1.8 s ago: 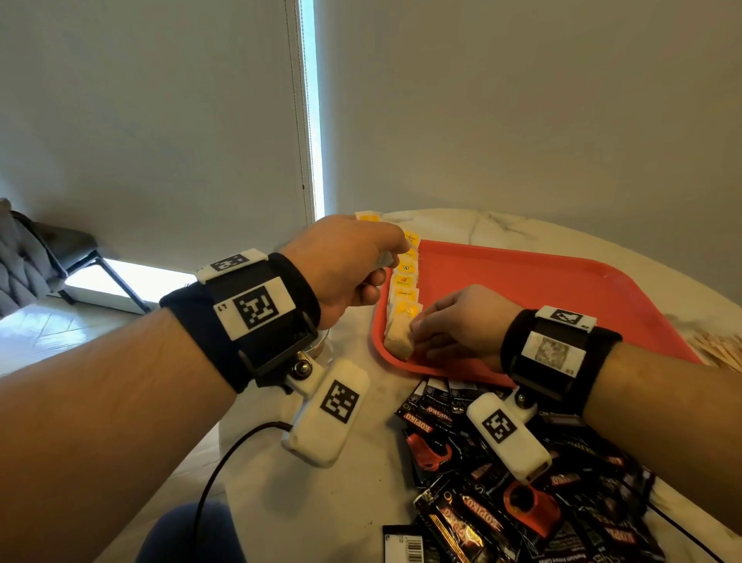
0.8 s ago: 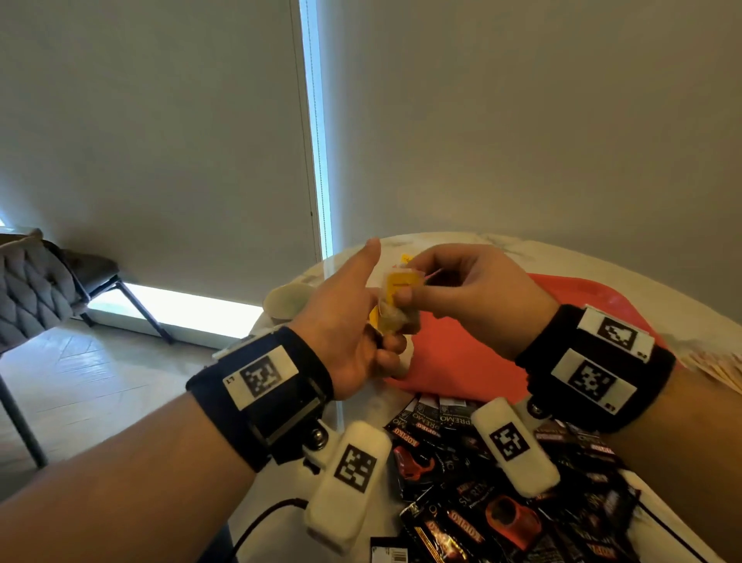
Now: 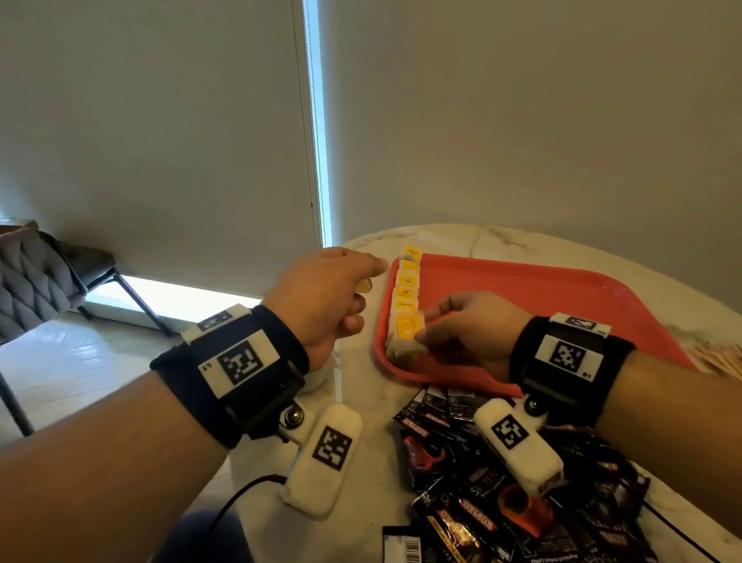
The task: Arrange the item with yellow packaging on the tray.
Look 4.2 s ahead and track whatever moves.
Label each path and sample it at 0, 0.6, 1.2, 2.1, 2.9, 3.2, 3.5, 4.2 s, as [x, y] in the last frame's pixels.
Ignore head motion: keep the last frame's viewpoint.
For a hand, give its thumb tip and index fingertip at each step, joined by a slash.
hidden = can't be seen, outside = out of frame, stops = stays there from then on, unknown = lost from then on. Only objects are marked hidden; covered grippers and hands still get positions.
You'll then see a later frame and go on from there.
tea bag with yellow tag: [364, 284] [361, 283] [389, 286] [427, 255] [440, 187] [434, 228] [416, 250] [413, 254]
left hand: [382, 265]/[373, 270] [384, 263]/[375, 267] [390, 285]/[396, 278] [403, 273]/[404, 239] [434, 185]/[429, 185] [409, 171]/[397, 195] [406, 185]/[395, 218] [412, 205]/[394, 239]
right hand: [419, 344]/[422, 324] [402, 353]/[412, 348] [419, 278]/[419, 279] [422, 263]/[427, 264] [448, 198]/[454, 175] [439, 238]/[443, 229] [416, 255]/[420, 260] [430, 224]/[426, 243]

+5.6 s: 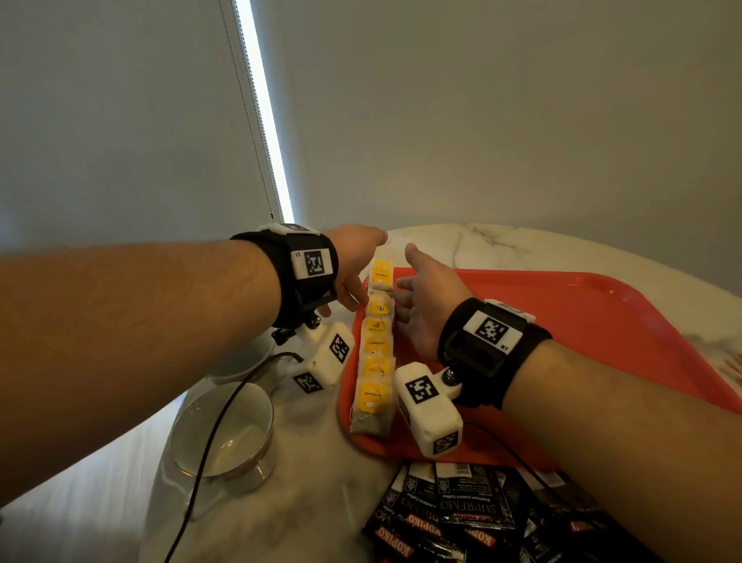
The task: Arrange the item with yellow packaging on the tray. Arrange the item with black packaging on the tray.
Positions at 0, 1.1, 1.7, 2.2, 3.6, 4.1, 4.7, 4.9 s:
left hand: [384, 236]/[357, 274] [391, 255]/[360, 265] [402, 296]/[366, 297] [407, 308]/[365, 313] outside outside/[500, 523] outside/[450, 541] outside
right hand: [408, 248]/[397, 283] [411, 284]/[397, 324] [409, 309]/[392, 347] [412, 326]/[391, 370] outside/[520, 482] [515, 530]/[501, 472] outside/[504, 531] outside/[476, 537]

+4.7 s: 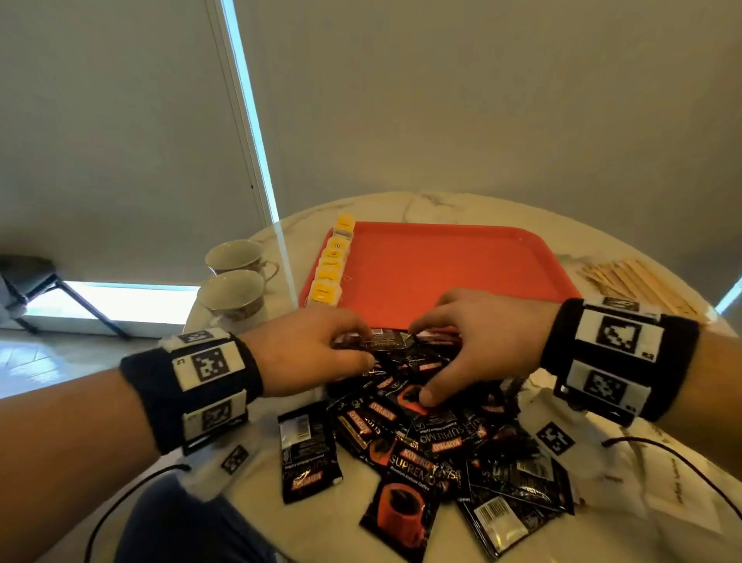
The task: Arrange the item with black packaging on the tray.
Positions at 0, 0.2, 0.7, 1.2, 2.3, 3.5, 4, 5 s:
bunch of black coffee sachets: [408, 347] [408, 347] [388, 348] [384, 225] [368, 184] [366, 201] [362, 206] [343, 198]
black coffee sachet: hidden hidden hidden hidden hidden [389, 184] [392, 204] [410, 180]
left hand: [377, 356]/[374, 341] [338, 437]/[363, 344] [337, 407]/[349, 334] [325, 197]/[365, 254] [371, 194]/[384, 187] [372, 226]/[368, 195] [375, 216]/[376, 199] [344, 201]/[339, 194]
right hand: [417, 398]/[407, 335] [402, 413]/[392, 342] [426, 329]/[393, 332] [418, 229]/[384, 223] [366, 252]/[381, 221] [405, 193]/[404, 180] [386, 212]/[400, 175] [409, 198]/[409, 191]

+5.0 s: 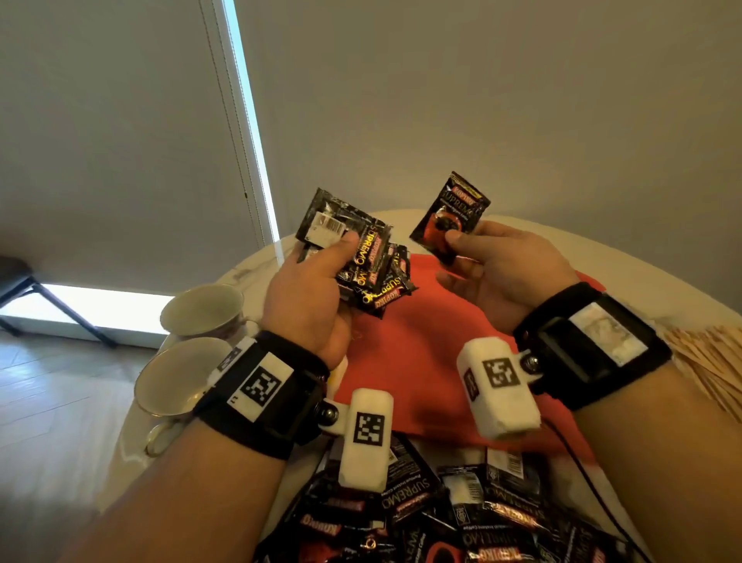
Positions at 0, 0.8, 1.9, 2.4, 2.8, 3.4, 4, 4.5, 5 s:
bunch of black coffee sachets: [357, 252] [320, 245] [342, 255] [331, 265] [339, 269] [323, 258] [316, 246] [315, 246] [326, 252]
black coffee sachet: [450, 217] [387, 256] hidden hidden hidden hidden hidden hidden hidden
black coffee sachet: hidden hidden hidden [368, 243] [379, 251] [364, 233] [384, 264] [381, 266] [381, 271]
black coffee sachet: hidden hidden hidden hidden hidden hidden [350, 252] [350, 253] [366, 249]
left hand: [356, 242]/[350, 228] [316, 234]/[302, 223] [350, 245]/[326, 225] [340, 260]/[328, 226] [372, 268]/[343, 236] [348, 255]/[321, 223] [316, 242]/[286, 211] [315, 245]/[285, 216] [324, 249]/[297, 227]
right hand: [445, 241]/[448, 232] [397, 267]/[401, 274] [354, 232]/[358, 226] [399, 223]/[389, 223] [371, 243]/[372, 187] [372, 239]/[374, 233] [398, 269]/[401, 266] [397, 270]/[401, 273] [389, 266]/[365, 227]

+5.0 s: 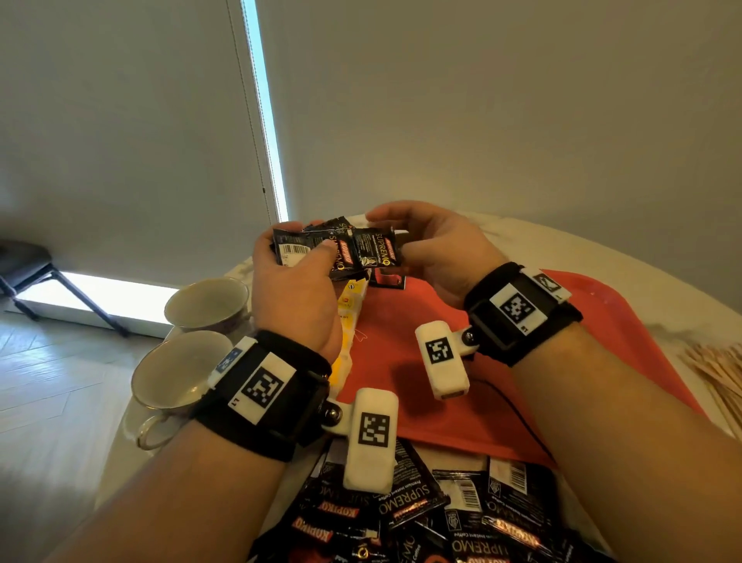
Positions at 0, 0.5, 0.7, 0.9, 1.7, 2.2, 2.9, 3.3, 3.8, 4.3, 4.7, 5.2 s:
bunch of black coffee sachets: [333, 250] [326, 245] [329, 244] [335, 249] [330, 259] [324, 253] [323, 253] [329, 257] [339, 255] [332, 268] [345, 279] [339, 262]
black coffee sachet: [373, 248] [390, 187] [372, 263] [368, 269] [367, 243] [412, 250] [386, 275] [384, 275] [387, 283] stops
black coffee sachet: hidden hidden hidden hidden hidden hidden hidden hidden [375, 244] [414, 228] [400, 241] [396, 252]
left hand: [331, 247]/[304, 223] [321, 239]/[299, 216] [335, 244]/[327, 210] [347, 240]/[345, 224] [360, 250]/[339, 229] [320, 250]/[305, 221] [323, 251]/[307, 223] [330, 256]/[314, 226] [344, 250]/[326, 229] [329, 255]/[324, 225] [344, 242]/[343, 239] [383, 266]/[357, 242]
right hand: [397, 267]/[374, 226] [416, 206]/[413, 196] [389, 246]/[383, 241] [382, 253]/[385, 251] [380, 251]/[376, 240] [427, 263]/[425, 256] [405, 278]/[410, 280] [401, 278]/[409, 281] [381, 235]/[385, 238] [439, 237]/[437, 209] [413, 218]/[414, 227] [388, 239]/[391, 217]

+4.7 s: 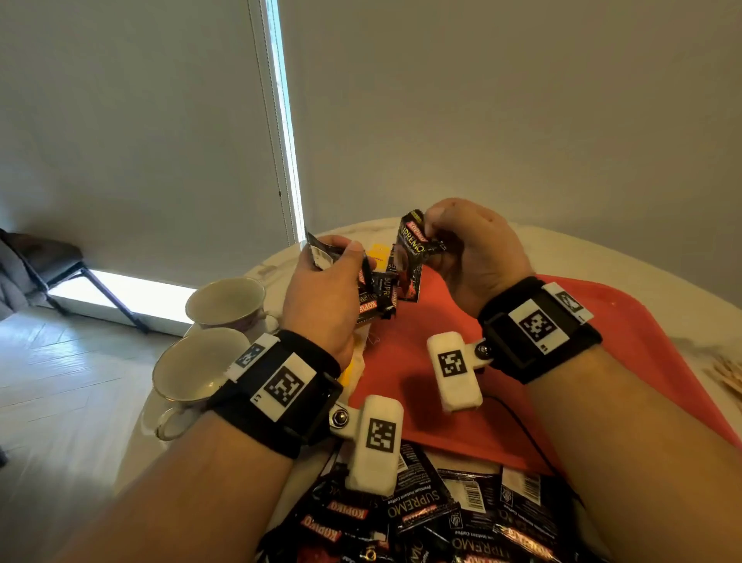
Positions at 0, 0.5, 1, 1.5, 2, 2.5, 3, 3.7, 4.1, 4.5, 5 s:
bunch of black coffee sachets: [359, 281] [355, 264] [333, 251] [333, 251] [334, 250] [337, 251] [372, 267] [377, 263] [365, 258] [374, 255] [353, 247]
black coffee sachet: [415, 245] [412, 256] [383, 241] [419, 277] [397, 291] stops
black coffee sachet: hidden hidden hidden hidden hidden hidden [361, 247] [407, 240] [398, 265] [414, 259] [393, 243]
left hand: [359, 245]/[359, 242] [398, 269]/[372, 245] [378, 253]/[347, 230] [358, 243]/[334, 229] [362, 242]/[336, 229] [365, 246]/[341, 232] [411, 277]/[397, 255] [363, 286]/[370, 236] [363, 247]/[371, 235] [395, 269]/[383, 239] [371, 255]/[364, 230]
right hand: [429, 222]/[430, 231] [403, 243]/[407, 221] [402, 262]/[398, 249] [433, 292]/[432, 286] [419, 304]/[420, 301] [423, 293]/[424, 294] [397, 259]/[391, 247] [424, 237]/[424, 225] [414, 252]/[405, 241] [422, 245]/[415, 233] [404, 264]/[400, 246]

